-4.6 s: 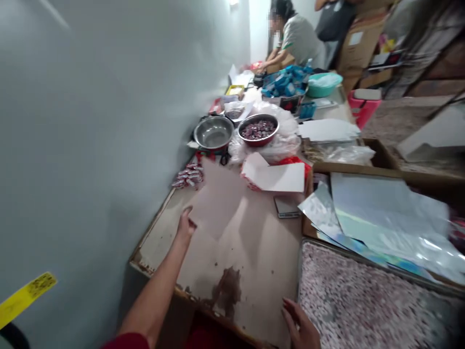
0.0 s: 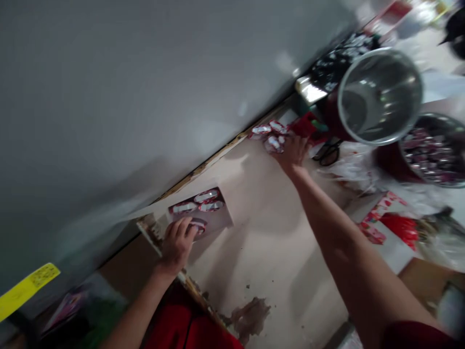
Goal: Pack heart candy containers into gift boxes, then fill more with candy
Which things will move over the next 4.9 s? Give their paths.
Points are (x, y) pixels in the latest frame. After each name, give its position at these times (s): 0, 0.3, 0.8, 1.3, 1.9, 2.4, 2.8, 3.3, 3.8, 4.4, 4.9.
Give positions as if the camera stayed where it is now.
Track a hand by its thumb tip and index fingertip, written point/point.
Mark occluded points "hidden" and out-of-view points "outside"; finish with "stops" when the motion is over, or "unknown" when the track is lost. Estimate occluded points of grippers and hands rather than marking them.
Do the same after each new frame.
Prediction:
pink gift box: (200, 213) (199, 209) (200, 211) (198, 212) (203, 216) (204, 215) (201, 213) (200, 216) (197, 216) (271, 248) (294, 273)
first pair of candy containers: (189, 217) (186, 207) (188, 208) (189, 209) (193, 208) (193, 209) (187, 208) (187, 208) (187, 208) (264, 230) (288, 253)
second pair of candy containers: (276, 143) (274, 141) (270, 151) (210, 228) (215, 222) (215, 222) (215, 222) (215, 222) (246, 245) (288, 277) (317, 313)
third pair of candy containers: (269, 129) (269, 129) (269, 129) (269, 129) (267, 129) (262, 133) (265, 137) (183, 240) (186, 231) (256, 253) (278, 273)
left hand: (194, 227)/(197, 227) (186, 218)/(190, 211) (186, 218)/(190, 205) (186, 215)/(193, 200) (183, 214)/(194, 199) (185, 214)/(194, 199) (175, 226)/(165, 213) (158, 227)/(165, 216) (174, 216)/(179, 208) (253, 235)/(249, 231) (276, 267)/(272, 240)
right hand: (274, 148)/(287, 140) (268, 150)/(282, 137) (264, 159)/(275, 147) (210, 230)/(203, 216) (280, 126)/(277, 120) (269, 143)/(264, 130) (254, 142)/(260, 127) (178, 259)/(176, 228) (189, 236)/(194, 212) (292, 271)/(297, 255) (313, 299)/(324, 279)

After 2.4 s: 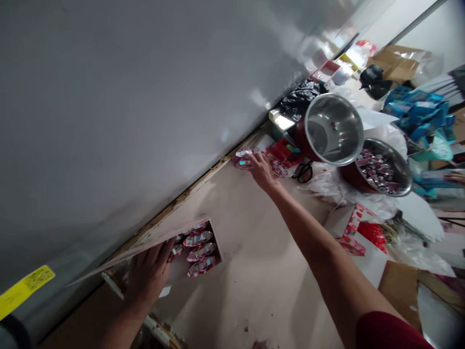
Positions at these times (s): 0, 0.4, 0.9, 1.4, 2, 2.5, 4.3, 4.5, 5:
pink gift box: (189, 252) (185, 251) (184, 256) (181, 256) (266, 280) (292, 305) (287, 303) (286, 297) (284, 292)
first pair of candy containers: (175, 247) (168, 247) (168, 247) (168, 247) (256, 259) (283, 282) hidden hidden hidden
second pair of candy containers: (201, 259) (201, 259) (201, 259) (239, 283) (288, 314) outside hidden hidden hidden
third pair of candy containers: (244, 159) (246, 162) (163, 295) (167, 280) (251, 290) (276, 311) hidden hidden hidden
left hand: (165, 254)/(177, 235) (153, 275)/(141, 259) (130, 282)/(140, 262) (152, 262)/(158, 249) (245, 269)/(240, 263) (274, 304)/(266, 270) outside/(284, 340) (292, 348)/(292, 332) (287, 347)/(287, 330)
right hand: (251, 167)/(245, 156) (237, 167)/(242, 153) (158, 324)/(155, 281) (171, 284)/(178, 252) (290, 303)/(292, 281) (316, 334)/(321, 305) (281, 319)/(288, 286) (279, 321)/(286, 286) (277, 318)/(287, 286)

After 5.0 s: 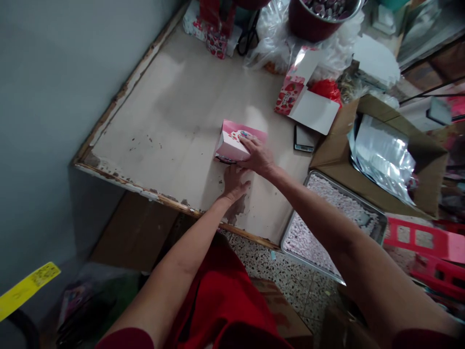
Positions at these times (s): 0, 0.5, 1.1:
left hand: (251, 181)/(250, 172) (228, 158)/(225, 149) (227, 160)/(225, 147)
right hand: (238, 163)/(241, 138) (237, 164)/(239, 139) (219, 151)/(219, 155)

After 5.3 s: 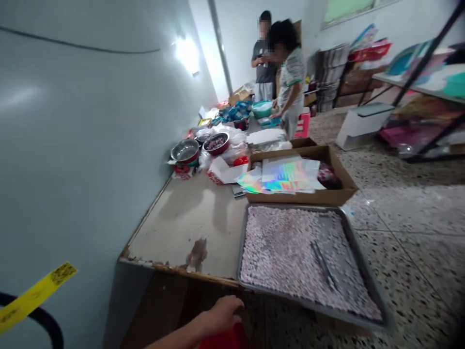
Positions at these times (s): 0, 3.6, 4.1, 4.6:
stack of holographic sheets: (283, 175) (253, 160) (200, 165) (210, 165)
left hand: (237, 327)/(243, 314) (234, 190)/(238, 185) (188, 181)/(187, 183) (194, 176)/(193, 171)

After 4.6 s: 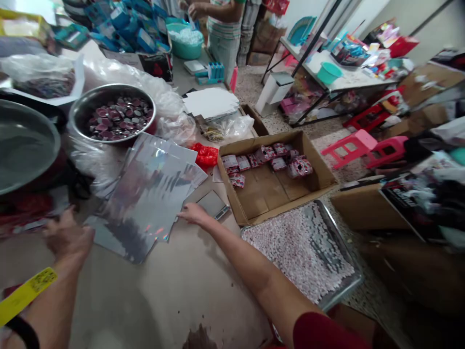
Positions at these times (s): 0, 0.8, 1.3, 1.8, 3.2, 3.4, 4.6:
stack of holographic sheets: (149, 197) (162, 195) stops
large cardboard box: (272, 177) (273, 176) (275, 146) (277, 145) (280, 155) (285, 157) (314, 170)
metal tweezers: hidden (325, 252) (325, 252) (325, 252) hidden hidden (325, 235)
left hand: (90, 224)/(75, 208) (234, 181)/(227, 186) unknown
right hand: (173, 215)/(178, 211) (338, 184)/(342, 180) (345, 165)/(344, 161) unknown

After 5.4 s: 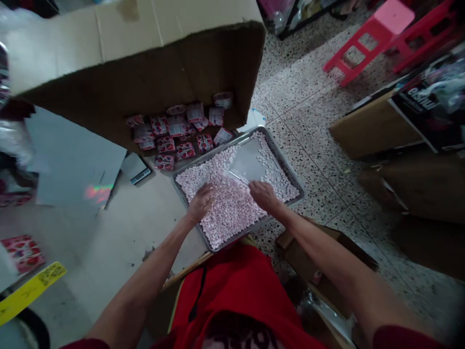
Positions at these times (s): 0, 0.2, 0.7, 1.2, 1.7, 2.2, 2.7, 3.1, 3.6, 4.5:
metal tweezers: (240, 179) (269, 188) (236, 193) (221, 198) (218, 198) (243, 166) (245, 188) (235, 193) (248, 195) (253, 196)
small red candy container: (164, 162) (164, 162) (164, 163) (197, 186) (213, 190) (205, 188) (217, 177) (223, 184) (218, 191) (148, 206)
left hand: (215, 199)/(218, 192) (187, 172)/(188, 168) (173, 171)/(156, 157) (199, 200)/(195, 174) (212, 203)/(213, 180) (211, 187)/(203, 180) (223, 177)/(216, 172) (218, 188)/(222, 178) (218, 193)/(221, 187) (156, 204)/(142, 204)
right hand: (257, 192)/(255, 193) (278, 197)/(275, 200) (240, 200)/(239, 202) (233, 206)/(229, 205) (223, 199)/(225, 199) (249, 175)/(249, 175) (249, 194)/(247, 194) (244, 197)/(243, 196) (257, 204)/(260, 203) (261, 205)/(260, 207)

